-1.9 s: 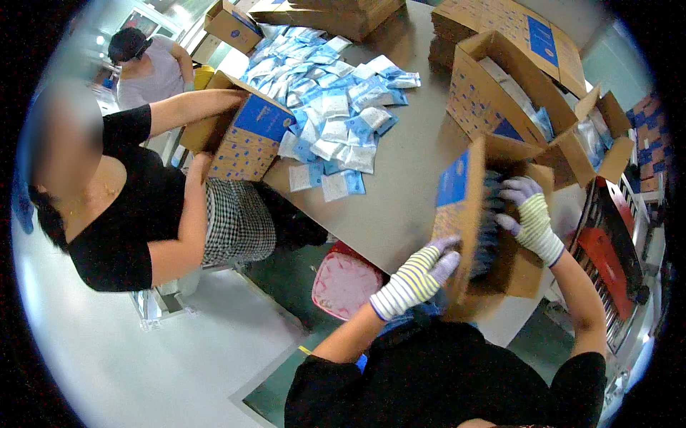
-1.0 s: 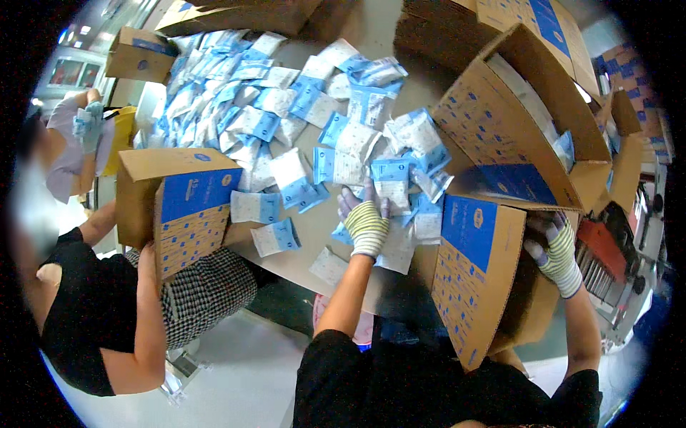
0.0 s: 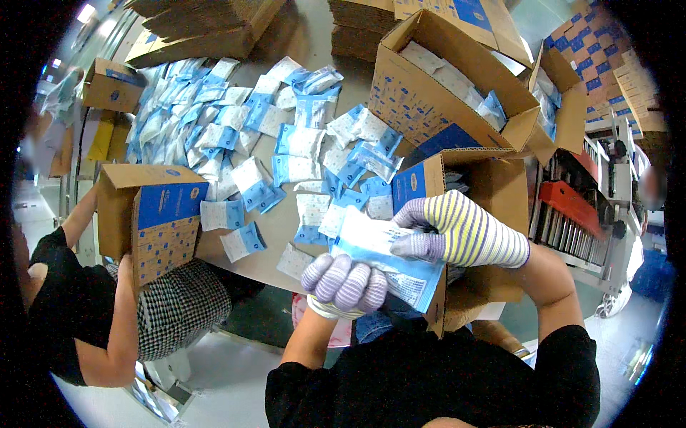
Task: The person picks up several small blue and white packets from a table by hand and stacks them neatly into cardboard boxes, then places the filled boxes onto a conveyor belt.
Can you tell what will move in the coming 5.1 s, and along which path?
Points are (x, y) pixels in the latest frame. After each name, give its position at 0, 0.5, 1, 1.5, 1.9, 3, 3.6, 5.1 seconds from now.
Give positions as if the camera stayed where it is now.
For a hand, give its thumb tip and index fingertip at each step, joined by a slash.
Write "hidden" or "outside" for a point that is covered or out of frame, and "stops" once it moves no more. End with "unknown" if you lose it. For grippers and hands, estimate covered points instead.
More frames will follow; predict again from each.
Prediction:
bunch of blue and white packets: (386, 257) (382, 234) (376, 244) (383, 282) (424, 358) (513, 289) (501, 260) (481, 314)
left hand: (377, 267)/(378, 272) (345, 238)/(350, 226) (396, 273)/(381, 240) (397, 313)/(406, 294) (439, 376)/(435, 361) (347, 242)/(341, 229) (322, 244)/(336, 248) (350, 277)/(352, 278)
right hand: (399, 249)/(399, 227) (409, 232)/(413, 225) (405, 233)/(406, 228) (409, 278)/(403, 268) (431, 375)/(420, 360) (529, 287)/(515, 265) (521, 254)/(489, 228) (472, 323)/(463, 305)

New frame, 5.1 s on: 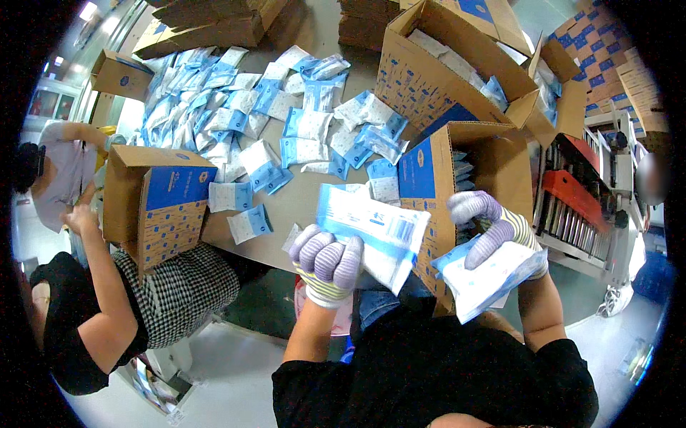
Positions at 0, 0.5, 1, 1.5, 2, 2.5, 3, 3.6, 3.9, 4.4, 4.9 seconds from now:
brown cardboard box with blue print: (463, 203) (463, 203) (463, 203) (463, 203) (463, 203) (459, 217) (463, 224) stops
bunch of blue and white packets: (488, 276) (504, 202) (445, 221) (505, 211) (509, 250) (434, 264) (468, 261) stops
bunch of blue and white packets: hidden hidden hidden hidden hidden hidden (307, 243) (433, 127) (427, 140) (457, 76) (402, 82)
left hand: (358, 245)/(360, 243) (355, 215)/(347, 190) (366, 207)/(391, 197) (351, 231)/(355, 198) (462, 273)/(467, 234) (428, 272)/(444, 252) (308, 238)/(308, 227) (372, 182)/(358, 174) (388, 156)/(384, 148) (310, 173)/(304, 143) (329, 84)/(341, 85)
right hand: (479, 287)/(469, 267) (518, 214)/(497, 179) (461, 263)/(442, 196) (516, 210)/(485, 204) (526, 248)/(514, 198) (448, 265)/(441, 245) (461, 240)/(462, 224) (444, 128)/(437, 89) (449, 140)/(426, 114) (476, 59)/(441, 52) (438, 66)/(419, 51)

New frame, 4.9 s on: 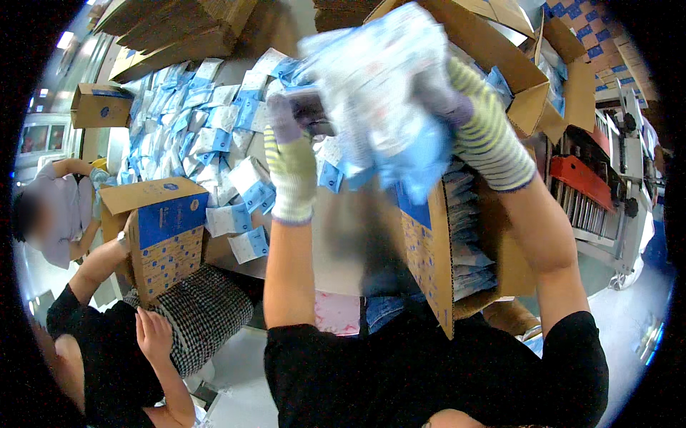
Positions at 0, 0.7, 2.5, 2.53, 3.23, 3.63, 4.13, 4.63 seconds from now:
bunch of blue and white packets: (381, 96) (507, 145) (433, 228) (437, 233) hidden hidden hidden hidden
bunch of blue and white packets: hidden hidden hidden hidden hidden hidden (309, 142) (320, 132)
left hand: (296, 106)/(313, 100) (358, 152)/(341, 155) (417, 245)/(428, 236) (415, 246)/(426, 237) (299, 223)/(282, 208) (263, 201)/(237, 205) (302, 139)/(284, 154) (322, 145)/(300, 119)
right hand: (422, 85)/(397, 56) (535, 149)/(506, 128) (426, 249)/(419, 222) (431, 253)/(421, 219) (456, 243)/(437, 205) (464, 245)/(455, 206) (454, 246)/(446, 208) (470, 217)/(481, 182)

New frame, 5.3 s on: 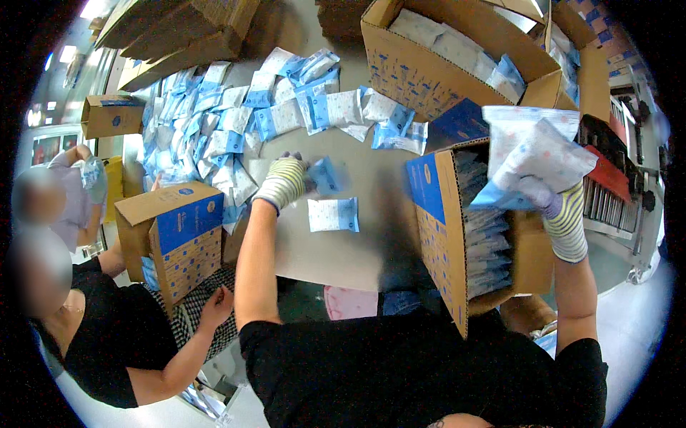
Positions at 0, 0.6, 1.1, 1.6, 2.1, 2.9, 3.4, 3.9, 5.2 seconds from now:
brown cardboard box with blue print: (474, 230) (474, 230) (474, 230) (474, 230) (474, 230) (474, 230) (481, 233) (473, 237) (535, 258)
bunch of blue and white packets: (531, 158) (525, 196) (563, 256) (564, 207) (547, 228) (529, 287) (581, 198) (441, 172) hidden
left hand: (313, 190)/(311, 172) (330, 165)/(287, 113) (534, 297)/(529, 277) (335, 118)/(326, 90) (306, 140)/(333, 123) (490, 306)/(526, 237) (466, 228)/(459, 205) (454, 245)/(461, 219) (485, 253)/(462, 247)
right hand: (516, 189)/(519, 144) (523, 241)/(504, 174) (521, 248)/(500, 205) (554, 197)/(567, 176) (578, 224)/(546, 194) (503, 333)/(540, 224) (568, 239)/(581, 198) (460, 187)/(437, 155) (572, 270)/(569, 267)

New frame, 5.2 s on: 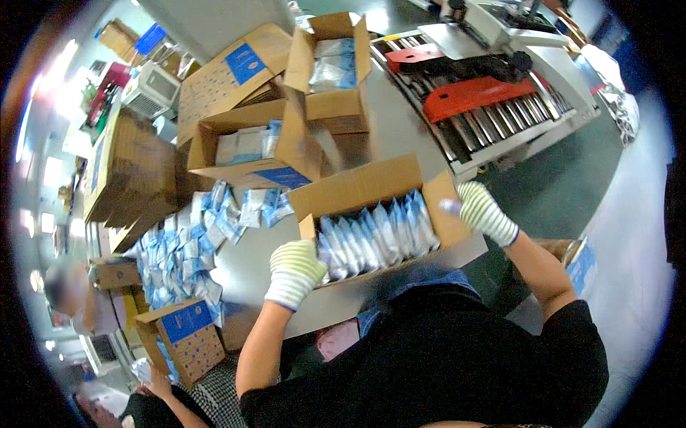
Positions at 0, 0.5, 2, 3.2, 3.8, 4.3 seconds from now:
brown cardboard box with blue print: (377, 225) (351, 209) (366, 82) (425, 63) (425, 63) hidden
brown cardboard box with blue print: (332, 73) (332, 73) (332, 73) (335, 31) (384, 124) (390, 117)
left hand: (324, 249)/(308, 255) (323, 167)/(305, 157) (325, 87)/(307, 85) (369, 52)/(349, 48) (365, 195)/(361, 184) (346, 192)/(311, 182)
right hand: (443, 204)/(450, 202) (375, 211)/(370, 179) (392, 81)/(375, 63) (427, 153)/(425, 129) (435, 103)/(426, 99) (458, 162)/(449, 118)

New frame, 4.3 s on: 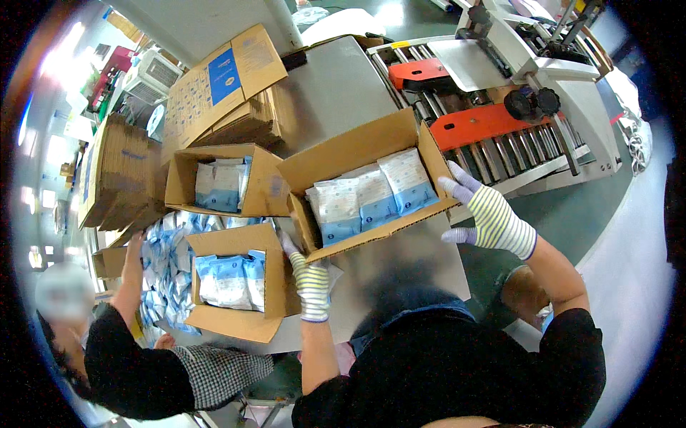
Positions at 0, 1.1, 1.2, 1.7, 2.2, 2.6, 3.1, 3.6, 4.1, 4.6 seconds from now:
brown cardboard box with blue print: (367, 187) (364, 206) (360, 199) (366, 97) (402, 75) (420, 84) (420, 84) hidden hidden hidden
brown cardboard box with blue print: (227, 182) (227, 182) (227, 182) (227, 182) (227, 182) (220, 183) (322, 180) (346, 170) (360, 178) (352, 156)
left hand: (321, 245)/(287, 227) (323, 227)/(313, 206) (294, 222)/(277, 210) (305, 132)/(286, 133) (374, 81)/(369, 81) (320, 237)/(307, 232) (315, 238)/(284, 243) (319, 196)/(306, 208) (322, 202)/(315, 187) (288, 184)/(272, 176)
right hand: (445, 239)/(445, 179) (391, 246)/(379, 207) (389, 233)/(370, 195) (385, 129)/(359, 94) (395, 115)/(380, 74) (237, 225)/(229, 205) (393, 176)/(394, 158) (370, 194)/(381, 160) (365, 199)/(347, 164) (362, 168)/(345, 144)

